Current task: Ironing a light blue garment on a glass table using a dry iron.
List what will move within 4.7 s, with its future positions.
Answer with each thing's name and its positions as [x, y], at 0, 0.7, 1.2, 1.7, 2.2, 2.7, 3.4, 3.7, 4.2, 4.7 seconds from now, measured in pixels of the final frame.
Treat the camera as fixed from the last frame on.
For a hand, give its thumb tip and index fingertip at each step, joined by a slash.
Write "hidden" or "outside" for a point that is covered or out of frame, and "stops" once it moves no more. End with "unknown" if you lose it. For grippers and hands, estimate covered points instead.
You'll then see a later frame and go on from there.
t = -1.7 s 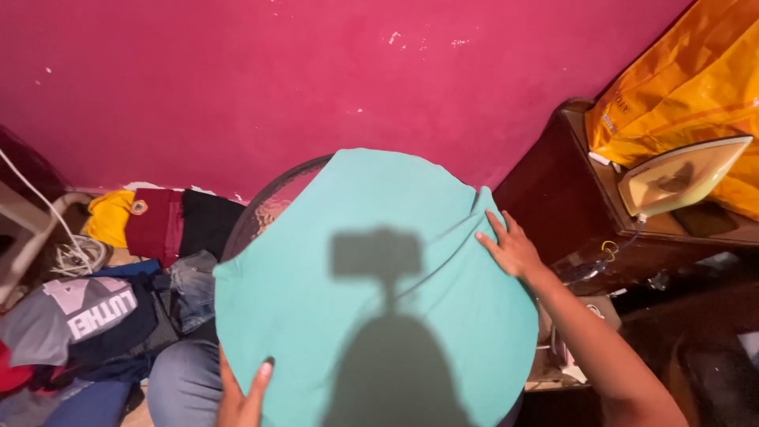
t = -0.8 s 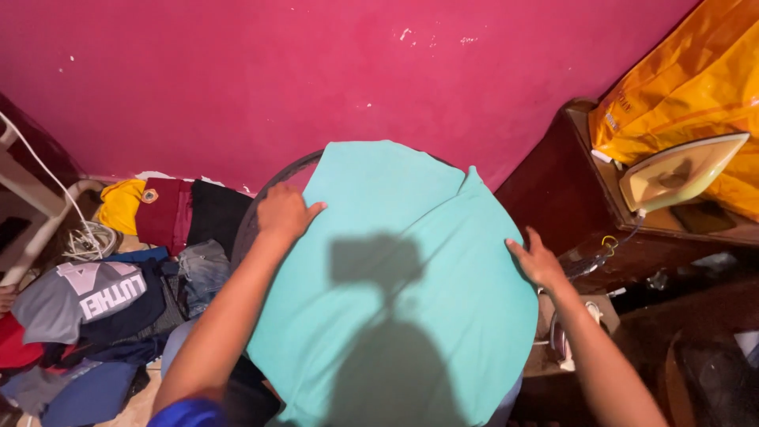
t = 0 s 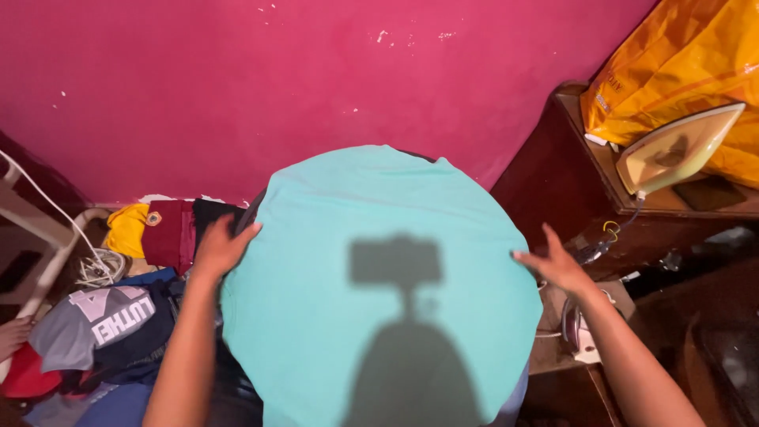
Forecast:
left hand: [260, 224]/[238, 222] [277, 400]/[282, 361] [297, 240]/[280, 215] [302, 201]/[284, 184] [242, 186]/[237, 179] [270, 146]/[237, 130] [271, 206]/[245, 182] [264, 372]/[243, 348] unknown
right hand: [514, 257]/[541, 228] [538, 227]/[567, 198] [518, 226]/[527, 205] [424, 194]/[438, 175] [502, 262]/[524, 229] [511, 274]/[512, 266] [518, 275]/[514, 274] [517, 303]/[510, 277] [518, 287]/[527, 284] [526, 312]/[529, 299]

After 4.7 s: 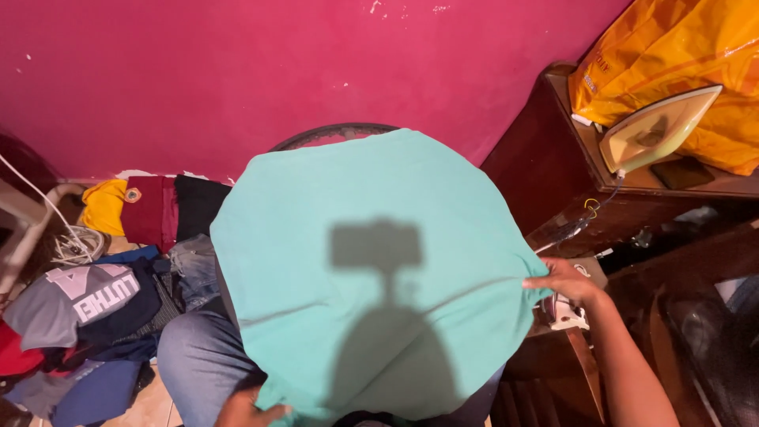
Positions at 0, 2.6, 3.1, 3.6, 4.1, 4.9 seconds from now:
light blue garment: [374, 273] [368, 256] stops
yellow dry iron: [655, 130] [653, 117] [503, 198] [410, 191] [384, 161] [382, 158]
right hand: [518, 287]/[521, 275] [629, 130]/[641, 137] [495, 173]/[499, 180] [421, 195]/[433, 164] [406, 174]/[415, 151] [410, 167]/[414, 142]

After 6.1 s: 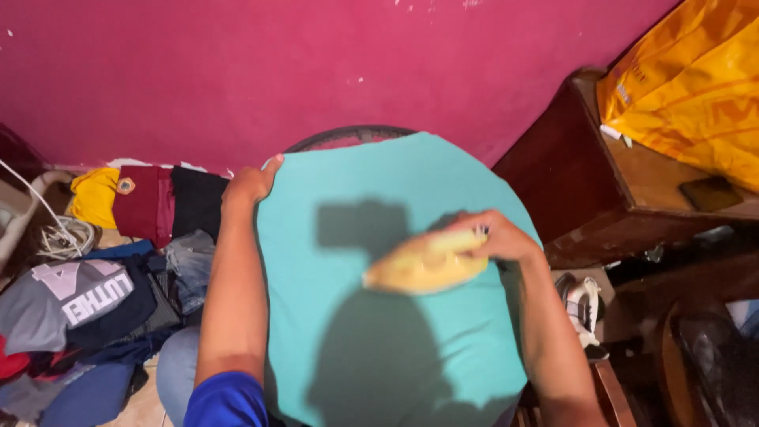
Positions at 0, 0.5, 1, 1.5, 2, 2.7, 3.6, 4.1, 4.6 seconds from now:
yellow dry iron: [429, 261] [437, 203] [421, 199] [410, 214] [406, 234] [407, 183] [426, 188] [432, 177] [445, 180]
left hand: [282, 156]/[252, 181] [280, 155]/[251, 179] [281, 155]/[251, 179] [281, 156]/[251, 179] [281, 156]/[252, 180] [265, 161]/[237, 174] [251, 155]/[227, 158] [339, 181]/[323, 160] [333, 175]/[318, 155]
right hand: [457, 252]/[447, 225] [459, 211]/[462, 187] [442, 208]/[445, 184] [430, 222]/[435, 200] [429, 230]/[427, 204] [426, 187]/[432, 166] [438, 195]/[448, 172] [441, 184]/[452, 163] [456, 189]/[464, 166]

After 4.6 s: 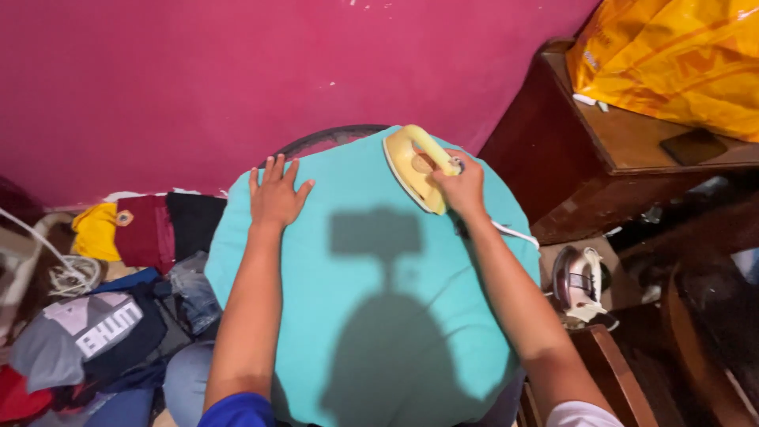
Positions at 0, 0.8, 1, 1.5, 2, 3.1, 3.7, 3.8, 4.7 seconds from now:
yellow dry iron: [419, 168] [411, 248] [408, 190] [406, 199] [393, 219] [371, 206] [436, 211] [435, 204] [410, 175]
left hand: [310, 180]/[294, 162] [286, 173]/[278, 168] [279, 175]/[247, 172] [266, 175]/[236, 192] [212, 239]/[178, 245] [220, 311]/[219, 314] [174, 373]/[151, 368] [207, 343]/[182, 330] [334, 173]/[319, 156]
right hand: [430, 176]/[435, 152] [438, 234]/[424, 212] [433, 198]/[434, 177] [435, 199]/[431, 180] [421, 215]/[414, 192] [393, 211]/[393, 198] [455, 212]/[460, 203] [451, 205]/[459, 198] [428, 172]/[432, 160]

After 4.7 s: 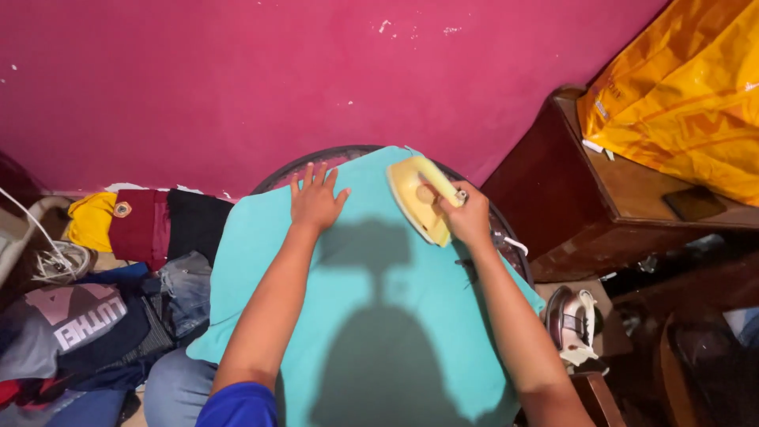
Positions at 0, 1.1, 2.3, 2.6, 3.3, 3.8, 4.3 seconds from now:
yellow dry iron: [422, 198] [411, 184] [400, 205] [391, 183] [425, 246] [437, 255] [433, 338]
left hand: [347, 188]/[334, 169] [316, 185]/[323, 175] [298, 172]/[262, 189] [305, 179]/[269, 187] [300, 176]/[267, 192] [296, 178]/[258, 198] [295, 179]/[256, 199]
right hand: [440, 197]/[446, 186] [431, 186]/[438, 168] [423, 205]/[422, 182] [410, 189]/[418, 172] [451, 236]/[453, 216] [474, 244]/[456, 218] [435, 310]/[423, 296]

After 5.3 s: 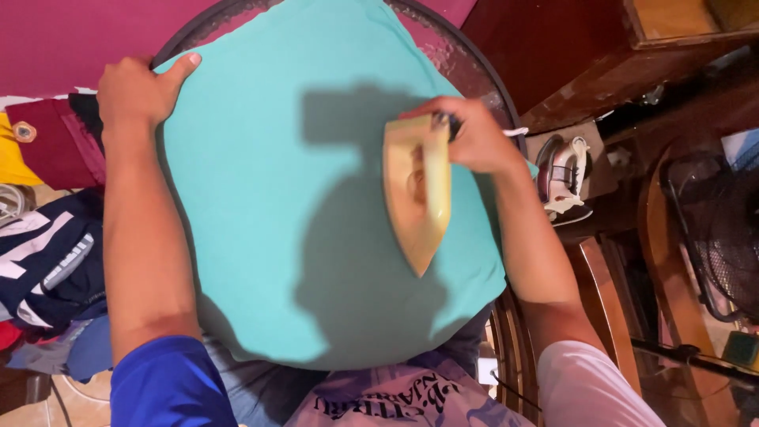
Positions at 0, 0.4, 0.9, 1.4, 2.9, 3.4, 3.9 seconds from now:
yellow dry iron: [417, 190] [464, 165] [455, 134] [437, 99] [414, 116] [412, 72] [427, 72]
left hand: [195, 56]/[151, 94] [194, 56]/[148, 95] [195, 54]/[154, 93] [200, 57]/[164, 74] [201, 54]/[172, 70] stops
right hand: [414, 157]/[407, 118] [456, 138]/[450, 101] [465, 104]/[467, 71] [469, 83]/[489, 41] [412, 134]/[445, 75] [415, 72]/[452, 23] [441, 77]/[459, 35]

